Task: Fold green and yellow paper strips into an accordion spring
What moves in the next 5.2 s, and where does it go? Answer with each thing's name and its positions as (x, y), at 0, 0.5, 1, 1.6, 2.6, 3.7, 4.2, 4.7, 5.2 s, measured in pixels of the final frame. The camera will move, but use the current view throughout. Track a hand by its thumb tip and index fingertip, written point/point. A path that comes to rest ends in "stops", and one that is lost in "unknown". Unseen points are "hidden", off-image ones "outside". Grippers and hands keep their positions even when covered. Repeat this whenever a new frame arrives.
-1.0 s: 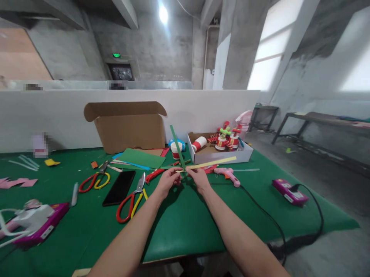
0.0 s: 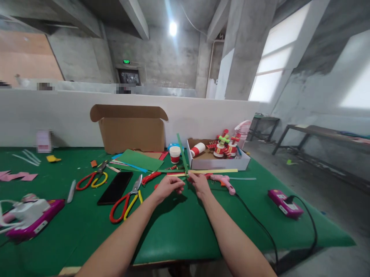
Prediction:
joined green and yellow paper strips: (188, 172) (187, 172) (179, 177) (181, 175) (188, 172) (187, 172) (180, 176) stops
left hand: (186, 183)/(183, 186) (183, 189)/(182, 191) (187, 188)/(186, 181) (183, 183)/(179, 182) (189, 205)/(193, 200) (189, 197)/(192, 196) (183, 180)/(180, 178) (182, 177)/(177, 179) (182, 177)/(176, 178)
right hand: (186, 171)/(188, 173) (187, 171)/(188, 172) (179, 177)/(178, 178) (180, 176)/(181, 175) (187, 170)/(189, 170) (186, 171)/(188, 173) (179, 177)/(180, 179) stops

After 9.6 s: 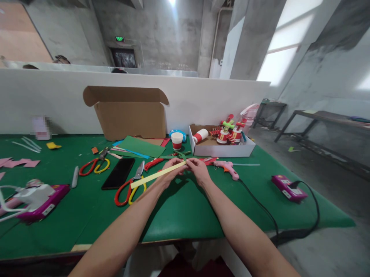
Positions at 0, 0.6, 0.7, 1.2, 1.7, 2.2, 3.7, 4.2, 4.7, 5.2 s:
left hand: (189, 166)/(183, 164) (186, 163)/(181, 164) (186, 163)/(182, 164) (186, 163)/(180, 164) (186, 164)/(183, 163) (186, 165)/(183, 164) (181, 161)/(176, 162) (186, 166)/(182, 166) (183, 160)/(181, 162) (169, 150)/(168, 152)
right hand: (185, 160)/(186, 162) (184, 161)/(185, 163) (184, 162)/(185, 163) (182, 165)/(184, 165) (183, 163)/(186, 164) (183, 164)/(186, 164) (210, 147)/(208, 147) (181, 165)/(182, 165) (184, 165)/(184, 168) (190, 165)/(189, 166)

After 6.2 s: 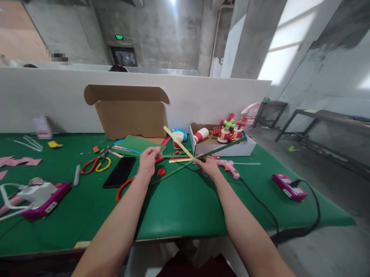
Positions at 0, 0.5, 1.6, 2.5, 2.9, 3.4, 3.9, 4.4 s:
joined green and yellow paper strips: (194, 159) (185, 159) stops
left hand: (163, 149)/(160, 149) (187, 162)/(184, 159) (187, 161)/(184, 162) (187, 162)/(185, 162) (186, 161)/(184, 160) (187, 161)/(183, 163) stops
right hand: (193, 159)/(193, 161) (185, 160)/(185, 160) (185, 160)/(186, 162) (184, 160)/(185, 160) (186, 160)/(186, 159) (185, 161)/(186, 161) stops

